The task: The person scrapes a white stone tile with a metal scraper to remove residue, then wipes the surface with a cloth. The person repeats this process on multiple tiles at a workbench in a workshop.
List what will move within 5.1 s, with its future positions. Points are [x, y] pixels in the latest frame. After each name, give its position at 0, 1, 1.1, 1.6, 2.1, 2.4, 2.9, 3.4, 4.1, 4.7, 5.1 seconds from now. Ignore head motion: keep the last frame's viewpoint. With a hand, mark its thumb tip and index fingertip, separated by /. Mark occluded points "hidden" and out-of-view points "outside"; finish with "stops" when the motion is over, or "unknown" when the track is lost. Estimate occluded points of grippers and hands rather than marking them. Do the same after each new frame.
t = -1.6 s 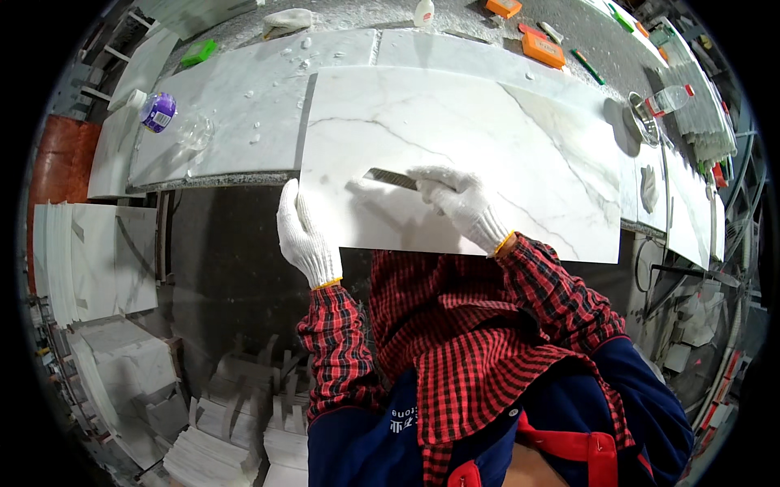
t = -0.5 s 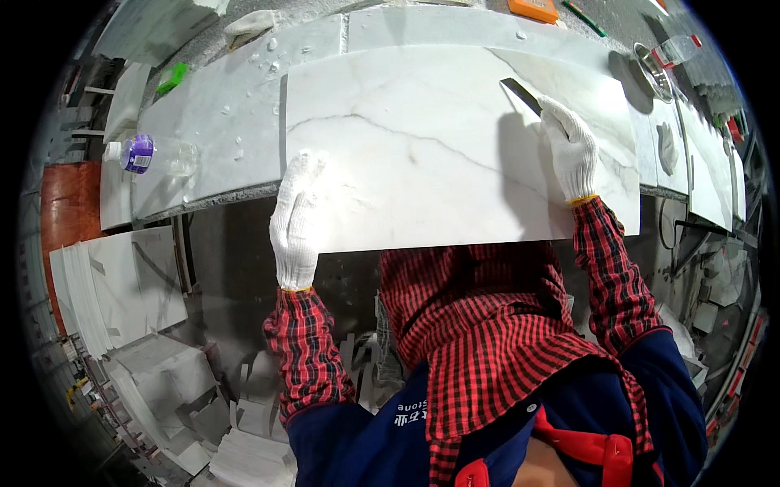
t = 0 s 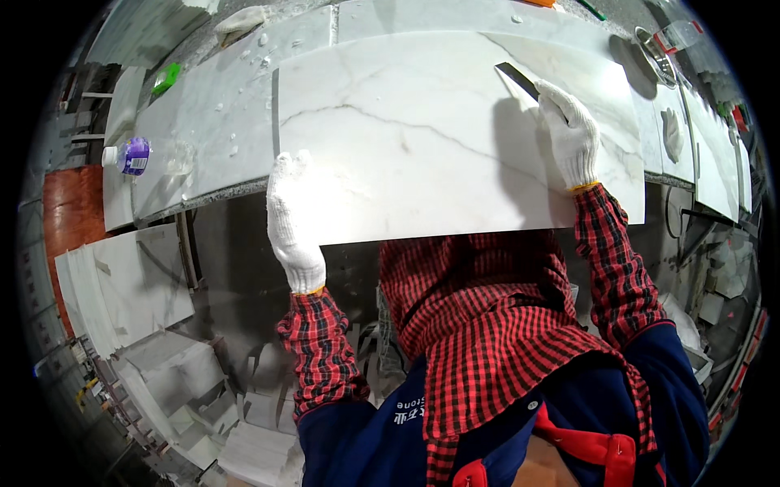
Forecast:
flat metal scraper blade: [519, 80] [515, 80] [516, 80] [515, 81] [512, 82] [515, 82] [523, 77] [248, 176] [397, 187] [371, 189] [376, 195]
left hand: [276, 197]/[285, 157] [367, 226]/[327, 187] [350, 225]/[307, 190] [476, 177]/[430, 127] [476, 153]/[429, 105] [502, 147]/[464, 104] [480, 133]/[461, 96] [237, 278]/[254, 225] [289, 213]/[287, 198] [299, 206]/[299, 199] [298, 203]/[301, 197]
right hand: [545, 100]/[543, 84] [540, 102]/[538, 86] [540, 102]/[538, 86] [539, 102]/[537, 86] [538, 104]/[534, 87] [541, 104]/[537, 87] [550, 98]/[546, 79] [280, 177]/[266, 165] [422, 207]/[404, 172] [392, 210]/[389, 191] [401, 215]/[393, 196]

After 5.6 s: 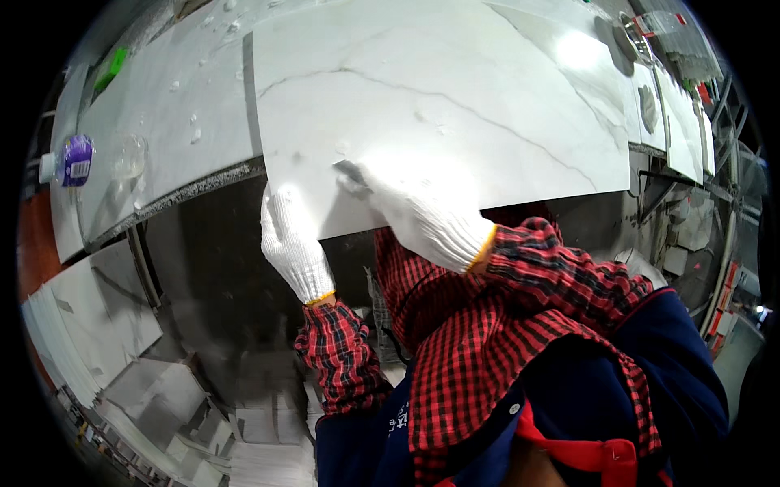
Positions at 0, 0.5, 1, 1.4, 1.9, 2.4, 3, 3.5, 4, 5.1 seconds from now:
flat metal scraper blade: [355, 174] [372, 134] [332, 132] [332, 135] [327, 170] [480, 151] [382, 163] [360, 163] [367, 160] [323, 221]
left hand: [279, 193]/[278, 185] [272, 196]/[276, 182] [273, 194]/[275, 180] [274, 195]/[276, 179] [271, 195]/[265, 180] [462, 234]/[442, 190] [271, 209]/[249, 192] [274, 203]/[265, 185] [273, 203]/[265, 184] [288, 214]/[255, 189]
right hand: [398, 205]/[366, 162] [386, 159]/[375, 144] [353, 155]/[344, 133] [362, 162]/[347, 148] [351, 189]/[328, 161] [498, 180]/[493, 147] [409, 182]/[376, 151] [400, 183]/[358, 153] [377, 185]/[357, 149] [338, 243]/[308, 206]

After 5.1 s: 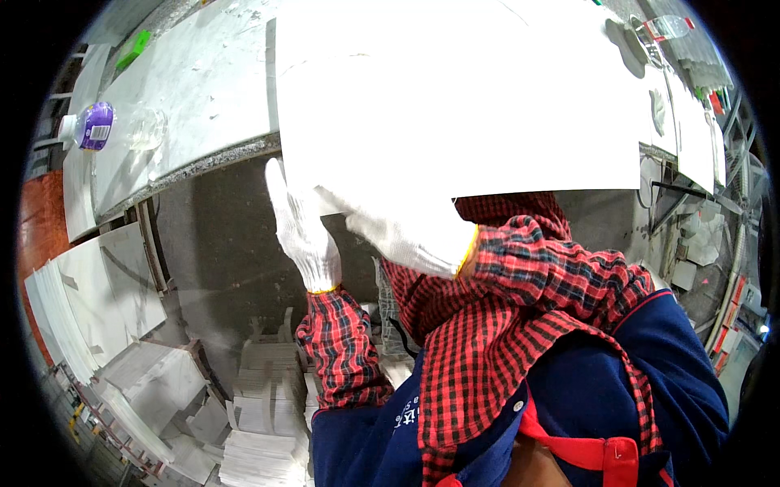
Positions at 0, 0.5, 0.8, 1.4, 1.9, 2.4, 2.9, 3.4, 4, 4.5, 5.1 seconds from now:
flat metal scraper blade: [334, 200] [408, 145] [367, 142] [358, 143] [324, 220] [410, 151] [368, 141] [343, 176] [375, 114] [335, 129] [458, 183]
left hand: [300, 190]/[269, 167] [284, 180]/[260, 160] [276, 178]/[262, 161] [279, 180]/[263, 161] [272, 202]/[250, 164] [292, 179]/[257, 163] [281, 178]/[261, 160] [280, 182]/[264, 162] [282, 184]/[265, 166] [264, 188]/[262, 164] [382, 191]/[358, 147]
right hand: [348, 223]/[320, 183] [420, 169]/[400, 134] [384, 157]/[364, 134] [376, 169]/[358, 138] [350, 243]/[309, 202] [424, 176]/[399, 132] [375, 169]/[359, 134] [372, 199]/[342, 167] [375, 146]/[373, 122] [355, 155]/[353, 122] [475, 212]/[466, 174]

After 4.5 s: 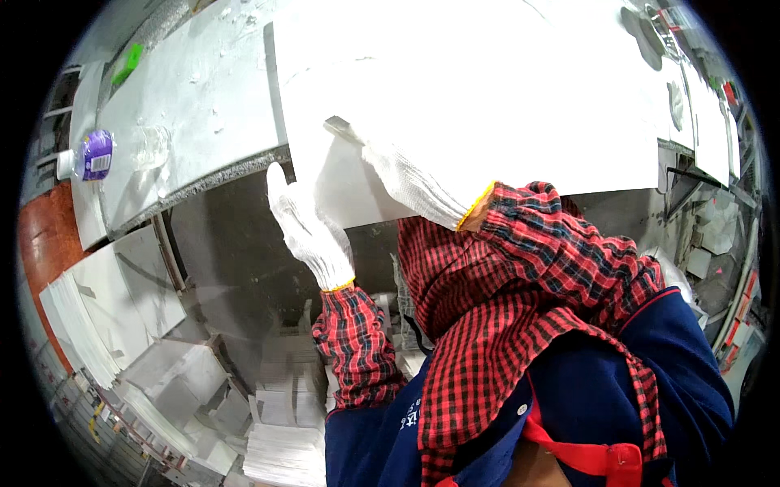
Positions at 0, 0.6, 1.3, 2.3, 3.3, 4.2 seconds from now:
flat metal scraper blade: [347, 131] [475, 188] [445, 160] [353, 169] [532, 183] [515, 142]
left hand: [278, 197]/[274, 169] [397, 199]/[372, 156] [310, 217]/[279, 198] [316, 221]/[295, 201] [468, 208]/[424, 160] [468, 174]/[436, 104]
right hand: [369, 158]/[366, 123] [491, 218]/[482, 178] [463, 191]/[451, 153] [385, 188]/[353, 159] [547, 208]/[543, 176] [551, 146]/[536, 144]

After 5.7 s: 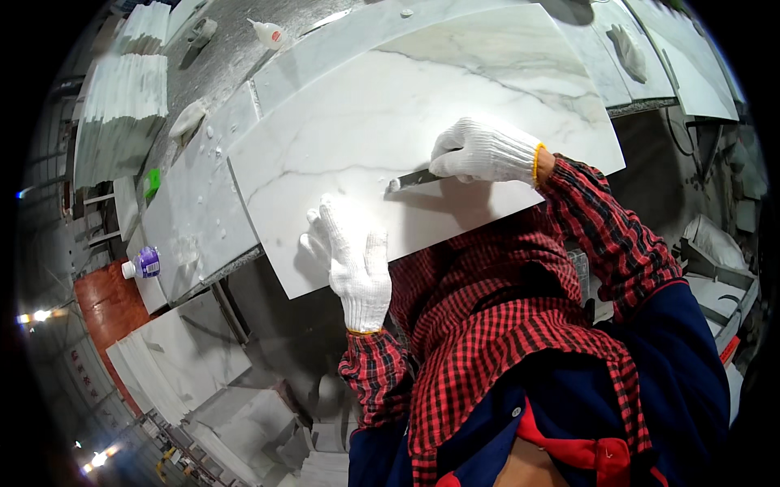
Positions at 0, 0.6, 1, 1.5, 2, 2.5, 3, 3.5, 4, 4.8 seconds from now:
flat metal scraper blade: [417, 179] [422, 172] [412, 182] [555, 15] [581, 22] [573, 88] [575, 90] [622, 89] [614, 112] [611, 124]
left hand: [381, 229]/[329, 199] [390, 229]/[340, 197] [409, 225]/[359, 191] [511, 208]/[490, 156] [303, 220]/[274, 209] [321, 231]/[297, 211] [242, 218]/[219, 217] [260, 254]/[279, 257] [266, 257]/[284, 254] [288, 267]/[290, 267]
right hand: [439, 167]/[444, 170] [443, 163]/[449, 169] [433, 171]/[435, 168] [575, 15]/[578, 24] [602, 35]/[601, 41] [590, 109]/[593, 104] [593, 114]/[596, 106] [626, 112]/[620, 112] [617, 133]/[604, 127] [616, 147]/[605, 138]

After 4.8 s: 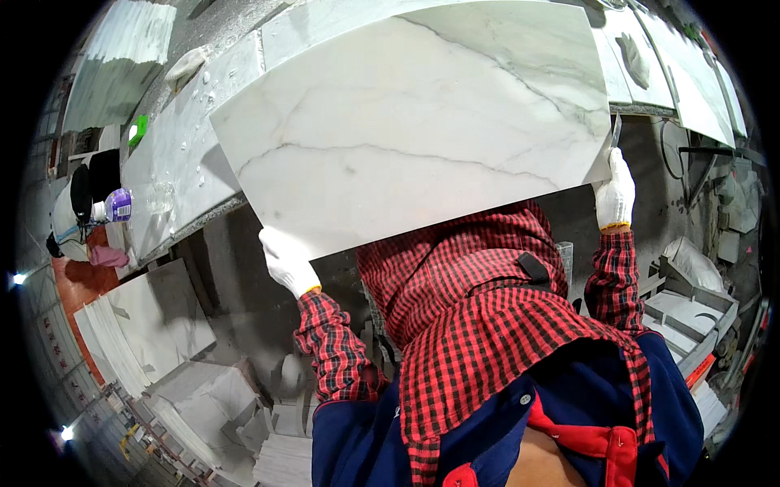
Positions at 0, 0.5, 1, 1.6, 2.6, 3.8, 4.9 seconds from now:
flat metal scraper blade: [615, 133] [616, 131] [620, 131] [612, 128] [627, 132] [622, 136] outside
left hand: [266, 229]/[267, 231] [463, 224]/[444, 174] [244, 262]/[236, 259] [319, 213]/[254, 219] [246, 242]/[250, 227] [234, 265]/[239, 243] [261, 253]/[245, 242]
right hand: [617, 154]/[607, 146] [618, 154]/[608, 146] [620, 155]/[612, 146] [614, 149]/[604, 139] [631, 155]/[620, 146] [627, 162]/[616, 152] [633, 19]/[626, 20]

